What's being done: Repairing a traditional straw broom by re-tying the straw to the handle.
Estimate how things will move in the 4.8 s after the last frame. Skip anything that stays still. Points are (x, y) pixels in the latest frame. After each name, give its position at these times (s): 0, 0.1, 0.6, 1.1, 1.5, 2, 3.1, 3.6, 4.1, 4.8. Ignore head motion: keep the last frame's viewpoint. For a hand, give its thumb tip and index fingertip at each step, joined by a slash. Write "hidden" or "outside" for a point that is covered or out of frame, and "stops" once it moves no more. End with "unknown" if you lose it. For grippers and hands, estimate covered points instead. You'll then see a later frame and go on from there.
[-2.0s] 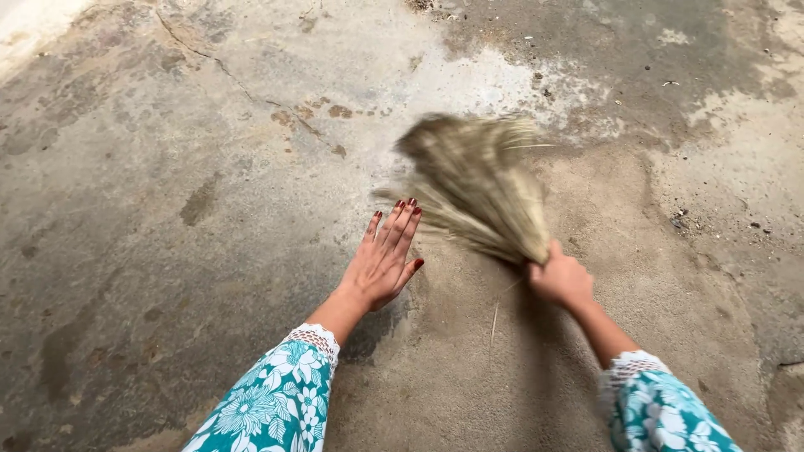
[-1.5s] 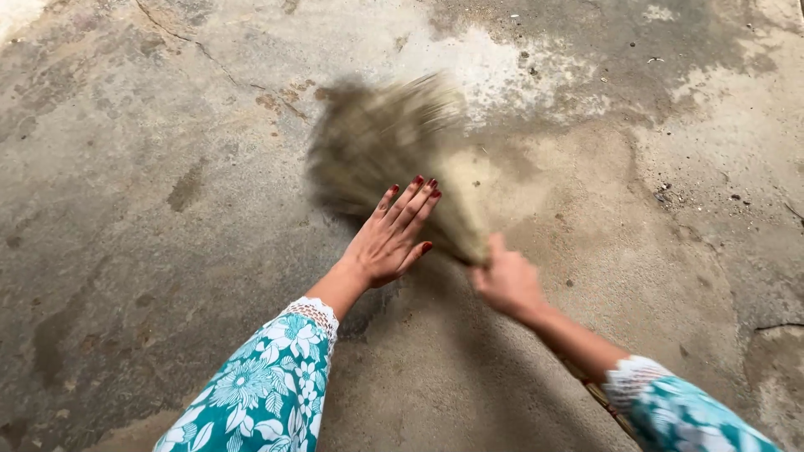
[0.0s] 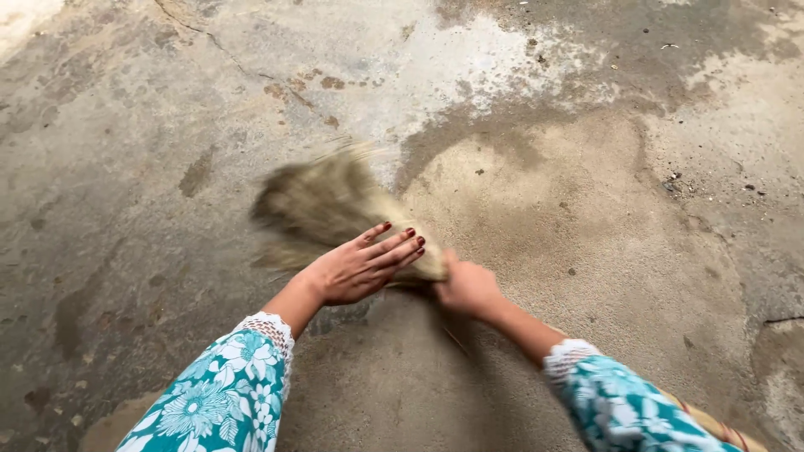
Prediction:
straw broom with red-tied handle: (427, 264) (464, 254) (502, 263) (465, 227) (459, 233) (360, 283) (240, 259) (237, 249) (146, 266) (199, 229)
left hand: (392, 279)/(420, 251) (383, 277)/(409, 247) (397, 283)/(422, 247) (364, 304)/(386, 265) (346, 276)/(344, 221) (299, 320)/(304, 268) (227, 293)/(234, 245) (206, 258)/(198, 213) (130, 303)/(111, 252) (147, 286)/(126, 237)
right hand: (440, 284)/(447, 264) (475, 273)/(482, 256) (509, 283)/(518, 269) (476, 246)/(485, 234) (458, 251)/(481, 237) (353, 306)/(376, 273) (289, 317)/(282, 316) (281, 292)/(297, 306) (210, 296)/(235, 295) (250, 265)/(270, 252)

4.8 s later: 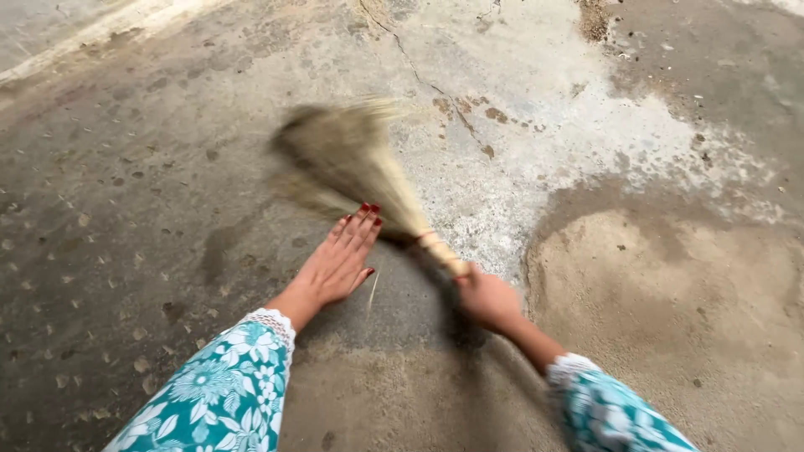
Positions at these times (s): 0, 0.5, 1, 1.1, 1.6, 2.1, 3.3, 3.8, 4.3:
straw broom with red-tied handle: (415, 227) (558, 197) (369, 266) (359, 273) (319, 244) (283, 219) (238, 181) (389, 112) (371, 125)
left hand: (375, 270)/(376, 221) (408, 260)/(403, 210) (396, 267)/(406, 217) (390, 261)/(397, 213) (384, 192)/(344, 147) (336, 186)/(298, 143) (265, 211)/(215, 180) (285, 192)/(241, 157) (318, 174)/(281, 135)
right hand: (459, 276)/(469, 267) (577, 268)/(584, 276) (427, 335)/(429, 313) (418, 342)/(429, 320) (372, 306)/(384, 283) (338, 272)/(337, 252) (289, 229)/(278, 194) (408, 169)/(412, 150) (402, 190)/(404, 150)

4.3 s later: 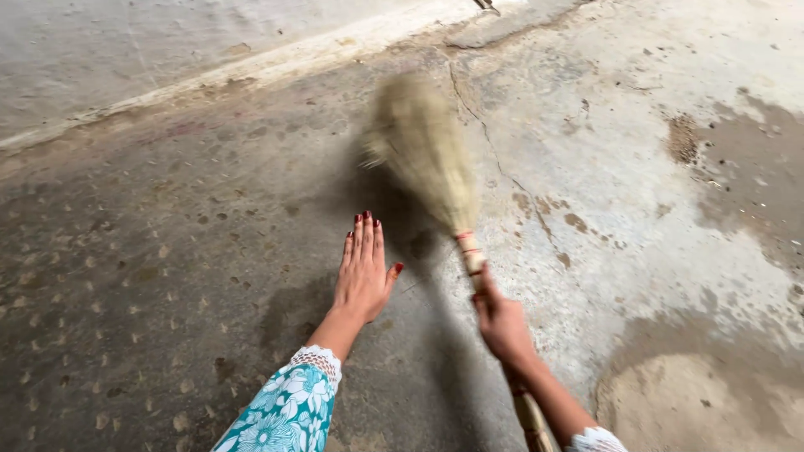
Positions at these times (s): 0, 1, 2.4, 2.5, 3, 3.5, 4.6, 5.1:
straw broom with red-tied handle: (460, 225) (551, 224) (487, 229) (450, 248) (612, 251) (546, 238) (562, 277) (629, 286)
left hand: (399, 264)/(373, 221) (425, 267)/(412, 224) (442, 265)/(423, 217) (439, 265)/(421, 218) (442, 269)/(424, 224) (451, 268)/(435, 221) (485, 281)/(472, 232) (457, 270)/(442, 224)
right hand: (477, 296)/(487, 257) (557, 292)/(568, 259) (518, 298)/(510, 272) (487, 303)/(477, 279) (617, 314)/(622, 296) (553, 316)/(561, 280) (586, 355)/(588, 317) (639, 359)/(652, 328)

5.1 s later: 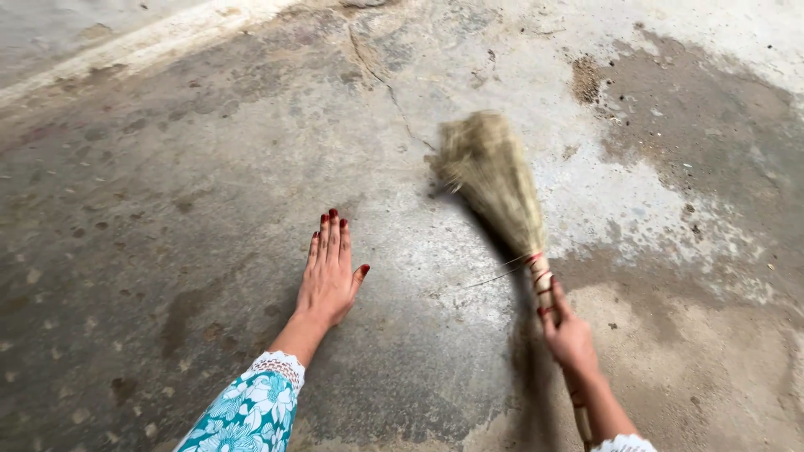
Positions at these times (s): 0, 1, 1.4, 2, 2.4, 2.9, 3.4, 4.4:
straw broom with red-tied handle: (531, 249) (306, 247) (428, 216) (292, 253) (222, 248) (325, 193) (427, 205) (406, 226)
left hand: (366, 264)/(342, 220) (297, 275)/(262, 233) (285, 278)/(250, 236) (265, 273)/(220, 232) (221, 289)/(171, 254) (232, 280)/(185, 246) (277, 254)/(237, 215) (294, 255)/(261, 217)
right hand: (546, 314)/(555, 284) (362, 294)/(333, 272) (446, 282)/(448, 253) (349, 310)/(334, 276) (287, 294)/(259, 265) (356, 254)/(351, 219) (437, 269)/(447, 236) (424, 292)/(425, 260)

